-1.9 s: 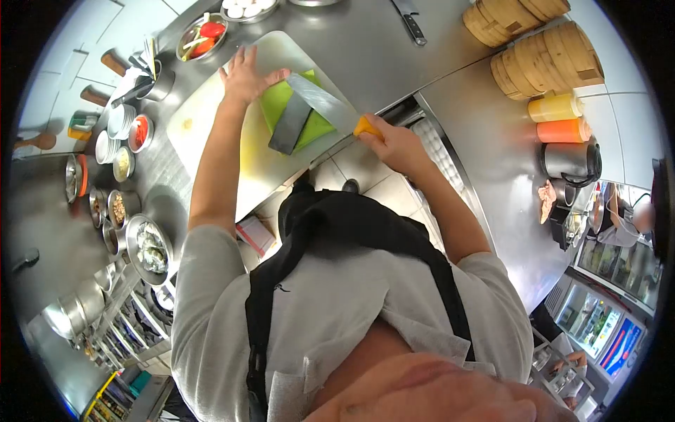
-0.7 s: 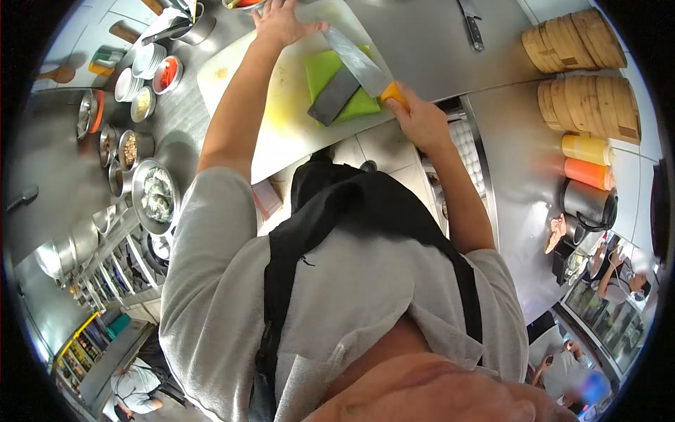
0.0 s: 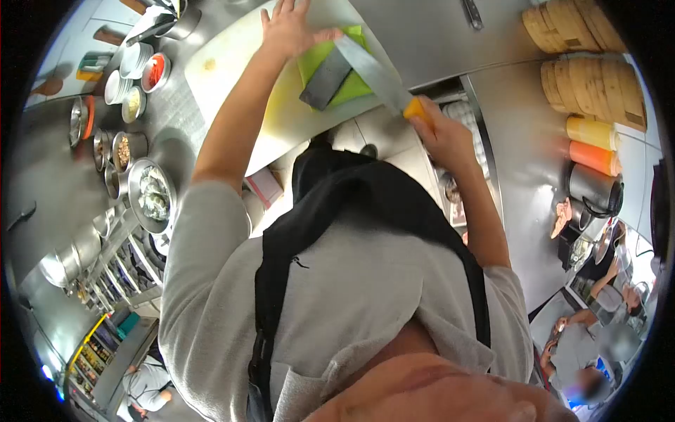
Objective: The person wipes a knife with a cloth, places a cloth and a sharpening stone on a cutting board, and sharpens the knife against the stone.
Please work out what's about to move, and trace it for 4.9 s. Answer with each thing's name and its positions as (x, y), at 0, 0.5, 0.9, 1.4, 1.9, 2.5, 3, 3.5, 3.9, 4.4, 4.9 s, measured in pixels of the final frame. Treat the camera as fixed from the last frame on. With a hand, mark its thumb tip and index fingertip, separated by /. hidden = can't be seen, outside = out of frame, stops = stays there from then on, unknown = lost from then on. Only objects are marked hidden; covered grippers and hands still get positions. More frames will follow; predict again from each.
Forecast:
chef's knife with yellow handle: (384, 81) (395, 103) (396, 114) (382, 86) (389, 129) (381, 63) (381, 93) (385, 123) (387, 121) (384, 79) (388, 72)
left hand: (336, 38)/outside (349, 60)/(311, 8) (355, 68)/(318, 18) (338, 44)/outside (346, 70)/(312, 17) (338, 28)/outside (337, 51)/(307, 3) (343, 67)/(314, 19) (343, 68)/(312, 17) (342, 44)/outside (345, 34)/outside
right hand: (415, 128)/(421, 106) (428, 147)/(435, 128) (430, 161)/(436, 138) (414, 133)/(419, 112) (422, 157)/(427, 133) (412, 108)/(418, 88) (416, 139)/(422, 119) (423, 154)/(428, 131) (424, 154)/(428, 134) (419, 128)/(423, 107) (420, 120)/(425, 99)

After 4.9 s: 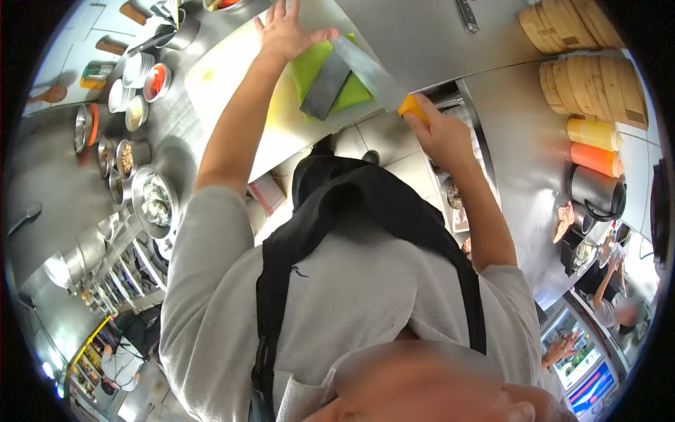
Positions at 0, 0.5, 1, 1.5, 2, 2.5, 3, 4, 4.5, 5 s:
chef's knife with yellow handle: (380, 79) (387, 129) (386, 121) (373, 91) (382, 128) (380, 105) (364, 64) (383, 131) (387, 124) (388, 118)
left hand: (337, 42)/outside (344, 80)/(310, 29) (313, 64)/(280, 28) (353, 78)/(330, 53) (353, 97)/(337, 73) (347, 79)/(330, 62) (343, 53)/(323, 41) (370, 115)/(346, 85) (376, 115)/(350, 81) (379, 110)/(352, 79)
right hand: (412, 127)/(417, 105) (423, 170)/(428, 145) (422, 168)/(428, 146) (403, 134)/(410, 113) (414, 160)/(415, 138) (405, 137)/(409, 115) (398, 111)/(403, 91) (422, 170)/(430, 148) stops

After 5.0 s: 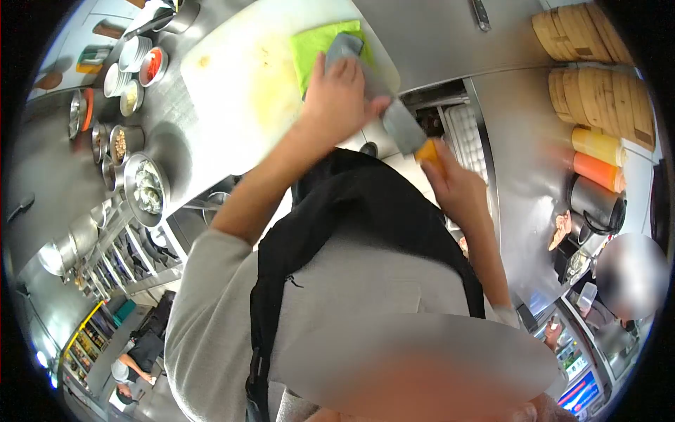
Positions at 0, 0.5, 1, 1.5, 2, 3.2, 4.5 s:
chef's knife with yellow handle: (391, 114) (386, 107) (377, 61) (365, 59) outside (288, 78) (275, 100)
left hand: (382, 105)/(356, 71) (364, 83)/(345, 57) (349, 48)/(335, 29) (340, 40)/(324, 27) outside (213, 39)/(254, 34) (214, 56)/(244, 65)
right hand: (424, 169)/(433, 144) (417, 147)/(422, 125) (407, 111)/(412, 91) (395, 108)/(402, 91) (412, 14)/outside (326, 145)/(349, 129) (323, 156)/(334, 142)

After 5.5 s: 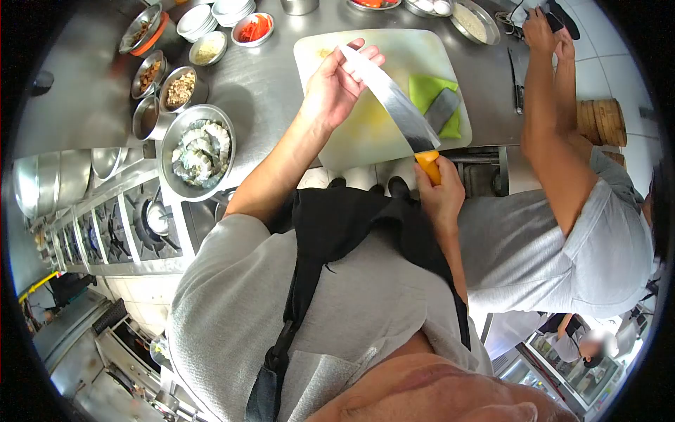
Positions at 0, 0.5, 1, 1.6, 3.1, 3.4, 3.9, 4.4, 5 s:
chef's knife with yellow handle: (399, 105) (401, 108) (433, 117) (450, 151) (447, 172) (450, 149) (444, 146) (445, 127) (445, 119)
left hand: (339, 48)/(361, 44) (341, 50)/(362, 48) (366, 60)/(373, 54) (443, 127)/(446, 106) (447, 137)/(444, 112) (448, 125)/(445, 101) (439, 108)/(436, 91) (438, 96)/(430, 80) (436, 96)/(426, 84)
right hand: (418, 167)/(434, 156) (418, 171)/(434, 161) (432, 175)/(446, 172) (438, 197)/(449, 199) (436, 207)/(449, 207) (436, 191)/(448, 195) (436, 181)/(445, 182) (442, 163)/(450, 164) (442, 160)/(449, 163)

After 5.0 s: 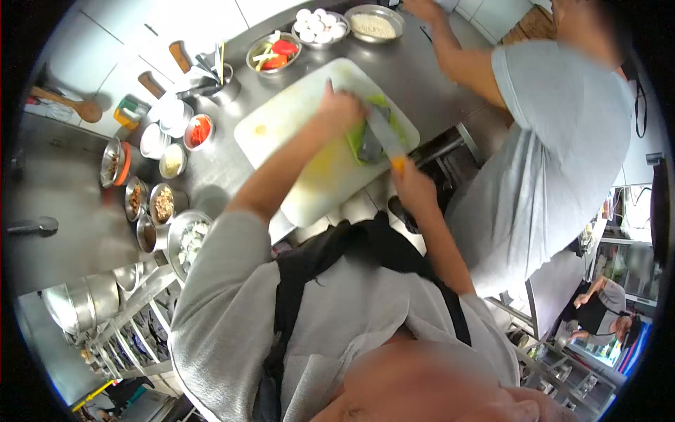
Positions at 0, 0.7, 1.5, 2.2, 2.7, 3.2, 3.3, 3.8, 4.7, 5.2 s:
chef's knife with yellow handle: (383, 133) (391, 129) (398, 132) (400, 151) (401, 140) (406, 182) (407, 183) (406, 164) (398, 156) (389, 129)
left hand: (365, 117)/(353, 111) (380, 116)/(365, 104) (388, 121)/(371, 109) (383, 132)/(368, 111) (387, 126)/(373, 112) (394, 152)/(381, 126) (392, 162)/(382, 134) (395, 152)/(384, 127) (378, 132)/(365, 116) (372, 115)/(358, 103)
right hand: (396, 173)/(407, 170) (401, 176)/(412, 173) (406, 181)/(418, 181) (408, 185)/(419, 183) (412, 185)/(422, 184) (418, 215)/(429, 215) (416, 215)/(428, 217) (415, 212)/(428, 211) (410, 193)/(418, 186) (404, 172)/(414, 170)

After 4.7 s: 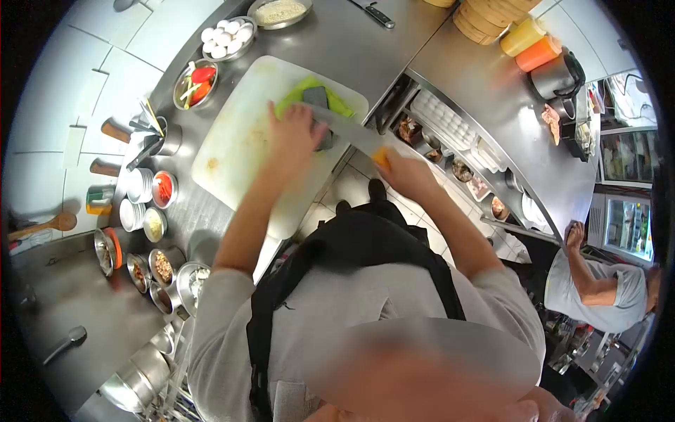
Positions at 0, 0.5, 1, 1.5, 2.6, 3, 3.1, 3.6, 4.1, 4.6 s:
chef's knife with yellow handle: (349, 131) (328, 108) (327, 105) (346, 127) (364, 114) (362, 137) (363, 133) (379, 131) (383, 115) (378, 99)
gray sharpening stone: (320, 114) (320, 114) (320, 114) (320, 114) (312, 110) (318, 113) (320, 110) (317, 113) (315, 109) (289, 102)
green cloth: (314, 107) (314, 107) (314, 107) (314, 107) (299, 107) stops
left hand: (319, 117)/(301, 105) (305, 102)/(288, 96) (305, 103)/(287, 100) (294, 118)/(274, 100) (327, 132)/(300, 124) (326, 135)/(309, 109) (330, 131)/(315, 106) (333, 138)/(324, 119) (326, 120)/(303, 112) (309, 106)/(285, 106)
right hand: (376, 164)/(384, 153) (362, 146)/(372, 138) (360, 141)/(369, 130) (374, 158)/(388, 152) (392, 160)/(408, 159) (391, 176)/(405, 171) (392, 173)/(407, 168) (400, 170)/(415, 167) (404, 161)/(420, 162) (406, 147)/(419, 142)

